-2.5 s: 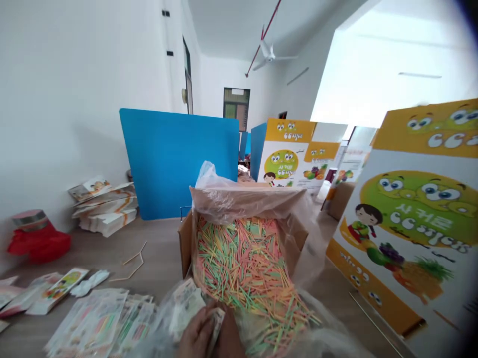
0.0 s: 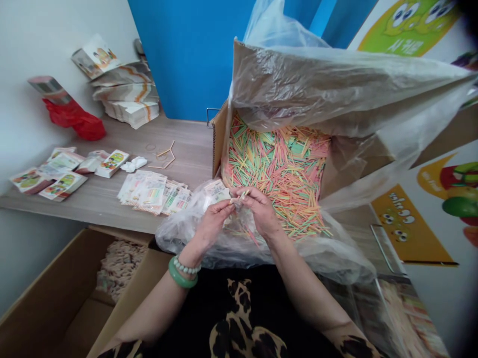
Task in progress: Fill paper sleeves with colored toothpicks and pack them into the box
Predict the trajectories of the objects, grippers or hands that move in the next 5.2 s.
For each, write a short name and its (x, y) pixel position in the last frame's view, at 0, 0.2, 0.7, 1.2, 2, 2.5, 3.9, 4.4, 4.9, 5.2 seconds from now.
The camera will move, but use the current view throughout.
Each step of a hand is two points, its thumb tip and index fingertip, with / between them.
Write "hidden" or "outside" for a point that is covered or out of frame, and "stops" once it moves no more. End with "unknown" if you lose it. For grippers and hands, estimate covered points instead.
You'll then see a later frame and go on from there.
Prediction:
small printed sleeve: (235, 205) (236, 207) (227, 203) (183, 203) hidden hidden hidden hidden hidden hidden
small printed sleeve: hidden hidden hidden hidden (215, 204) (221, 201) (227, 213) (252, 213) (246, 219) (241, 217)
left hand: (238, 206)/(239, 212) (237, 206)/(238, 216) (227, 203)/(227, 211) (180, 191)/(180, 204) (181, 188)/(183, 183) (226, 192)/(224, 191) (234, 209)/(232, 210) (256, 204)/(255, 207) (253, 213)/(247, 201) (244, 212)/(243, 202)
right hand: (240, 196)/(235, 196) (241, 199)/(234, 200) (235, 207)/(239, 212) (221, 208)/(220, 213) (234, 193)/(231, 199) (244, 177)/(243, 181) (263, 168)/(256, 170) (238, 210)/(232, 212) stops

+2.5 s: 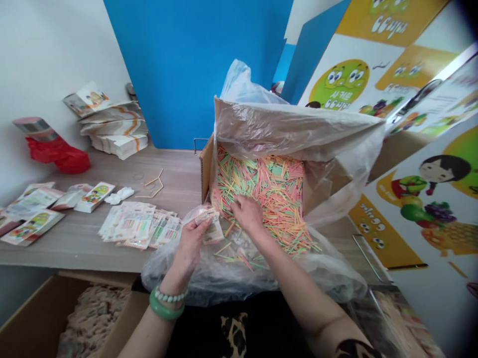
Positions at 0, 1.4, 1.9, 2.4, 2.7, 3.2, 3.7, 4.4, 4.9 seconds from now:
small printed sleeve: (212, 229) (219, 241) (243, 238) (238, 244) (234, 243) (230, 238) (236, 237) (222, 255) (225, 258)
small bunch of colored toothpicks: hidden (250, 190) hidden hidden hidden hidden (236, 230) (234, 236) (232, 240)
left hand: (217, 220)/(214, 218) (225, 236)/(223, 237) (246, 228)/(246, 231) (245, 238)/(238, 226) (236, 238)/(234, 226) (236, 242)/(236, 247) (240, 238)/(241, 244) (226, 245)/(224, 240) (227, 252)/(226, 256)
right hand: (233, 202)/(232, 205) (249, 193)/(243, 194) (230, 235)/(224, 238) (231, 229)/(223, 233) (231, 233)/(225, 235) (229, 239)/(224, 235) (236, 240)/(233, 237) (239, 242)/(237, 242) (239, 244)/(237, 244)

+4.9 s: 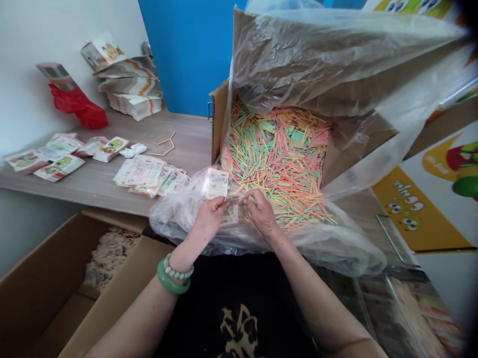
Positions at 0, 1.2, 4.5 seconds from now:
pile of filled sleeves: (151, 176) (151, 176) (140, 181)
left hand: (232, 205)/(231, 210) (244, 198)/(242, 204) (133, 182)/(134, 166)
right hand: (246, 201)/(243, 201) (240, 192)/(237, 195) (149, 186)/(151, 178)

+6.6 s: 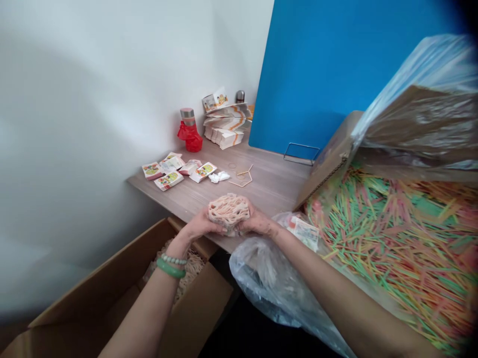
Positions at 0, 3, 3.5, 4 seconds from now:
pile of filled sleeves: (229, 212) (139, 289) (142, 284) (144, 279)
left hand: (228, 233)/(231, 204) (134, 290)/(132, 290) (145, 280)/(147, 276) (145, 282)/(144, 276)

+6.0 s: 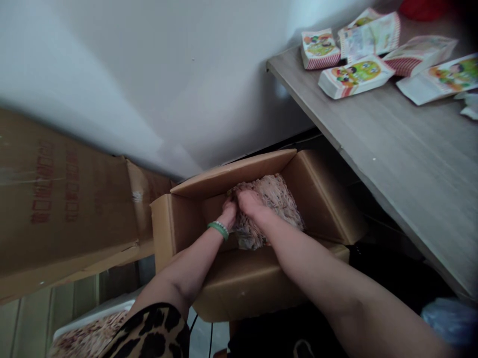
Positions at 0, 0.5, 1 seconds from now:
pile of filled sleeves: (239, 201) (248, 209) (252, 214)
right hand: (241, 195)/(237, 195) (265, 211)/(257, 209) (278, 227)/(268, 224)

